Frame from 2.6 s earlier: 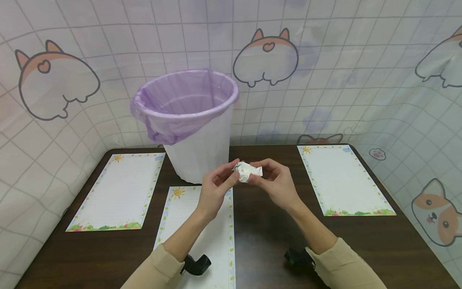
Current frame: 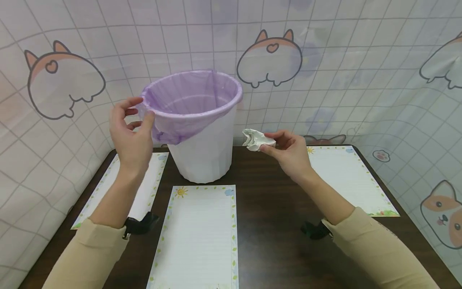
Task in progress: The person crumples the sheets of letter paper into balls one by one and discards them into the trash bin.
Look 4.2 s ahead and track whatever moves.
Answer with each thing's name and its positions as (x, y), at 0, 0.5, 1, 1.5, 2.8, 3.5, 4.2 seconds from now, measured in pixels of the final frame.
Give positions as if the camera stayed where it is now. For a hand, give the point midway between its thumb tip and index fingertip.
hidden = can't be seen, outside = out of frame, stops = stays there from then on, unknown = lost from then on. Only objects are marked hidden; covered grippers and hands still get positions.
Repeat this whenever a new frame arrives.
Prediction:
crumpled white paper ball: (257, 140) (262, 114) (255, 90) (236, 80) hidden hidden hidden
left hand: (151, 108) (144, 101) (149, 99) (151, 102) (150, 102) (141, 113) (176, 163)
right hand: (261, 143) (265, 119) (259, 96) (240, 86) (226, 88) (238, 145) (225, 193)

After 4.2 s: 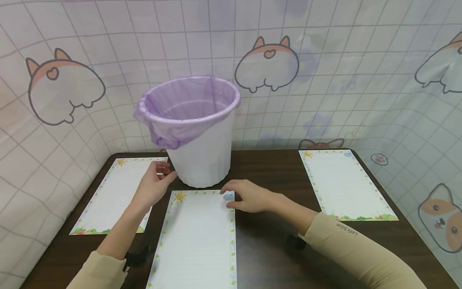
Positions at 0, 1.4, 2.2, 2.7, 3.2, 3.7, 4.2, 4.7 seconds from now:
letter paper with colorful border: (199, 238) (216, 237) (253, 233) (263, 222) (258, 217) (250, 216) stops
left hand: (175, 167) (203, 215) (220, 225) (229, 230) (226, 223) (217, 212) stops
right hand: (224, 197) (238, 210) (266, 205) (280, 198) (281, 197) (280, 204) (269, 199) (271, 191)

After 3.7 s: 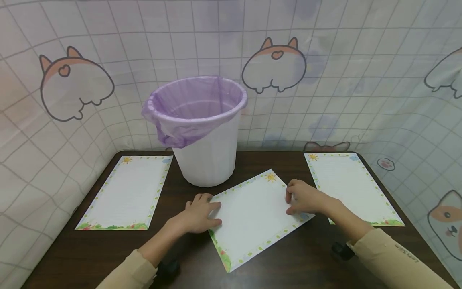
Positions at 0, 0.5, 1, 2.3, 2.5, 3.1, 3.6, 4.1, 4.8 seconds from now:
letter paper with colorful border: (254, 217) (254, 218) (254, 218) (256, 214) (257, 212) (264, 211) (267, 212) (263, 214) (255, 219)
left hand: (221, 211) (222, 211) (223, 211) (224, 213) (223, 210) (218, 204) (220, 201) (223, 201) (224, 201)
right hand: (285, 205) (273, 200) (275, 192) (279, 187) (282, 188) (293, 188) (299, 177) (291, 175) (269, 197)

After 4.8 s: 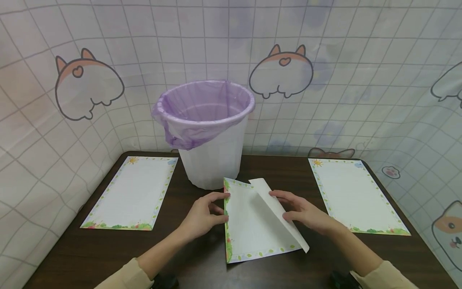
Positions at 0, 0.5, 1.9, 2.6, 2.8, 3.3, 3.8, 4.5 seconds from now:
letter paper with colorful border: (260, 222) (260, 221) (251, 211) (258, 217) (257, 216) (253, 213) (250, 214) (249, 211)
left hand: (229, 204) (234, 203) (236, 198) (242, 194) stops
right hand: (273, 201) (266, 204) (266, 193) (259, 198) (264, 196) (266, 208) (258, 211) (254, 211)

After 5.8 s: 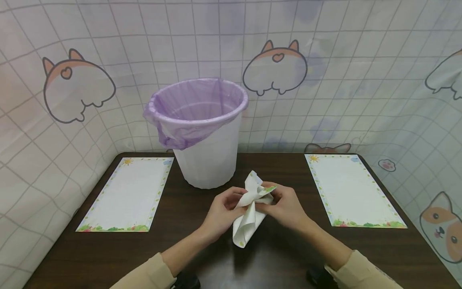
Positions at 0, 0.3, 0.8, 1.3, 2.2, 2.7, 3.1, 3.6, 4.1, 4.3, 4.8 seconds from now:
letter paper with colorful border: (251, 208) (255, 201) (255, 198) (252, 203) (243, 196) (247, 194) stops
left hand: (248, 199) (246, 199) (253, 201) (248, 196) (238, 188) (244, 190) (245, 189) (246, 189) (243, 188) (244, 187) (247, 194)
right hand: (254, 196) (260, 192) (260, 188) (253, 189) (244, 201) (247, 189) (249, 185) (248, 186) (248, 194) (248, 191) (252, 187)

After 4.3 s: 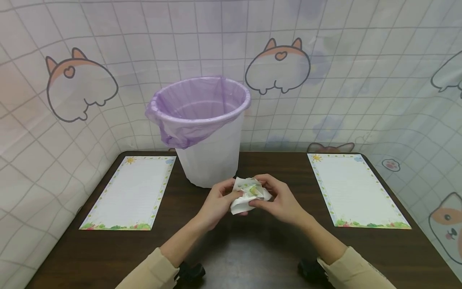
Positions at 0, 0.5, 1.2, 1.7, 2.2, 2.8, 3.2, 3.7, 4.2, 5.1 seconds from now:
letter paper with colorful border: (248, 193) (250, 192) (247, 188) (242, 182) (244, 180) (243, 180) (244, 178) (241, 174) (244, 181) (246, 194)
left hand: (246, 187) (249, 193) (244, 182) (235, 175) (238, 173) (242, 174) (242, 171) (234, 171) (235, 177) (238, 188)
right hand: (250, 190) (254, 186) (253, 186) (244, 185) (246, 183) (247, 182) (247, 180) (246, 180) (253, 182) (243, 201)

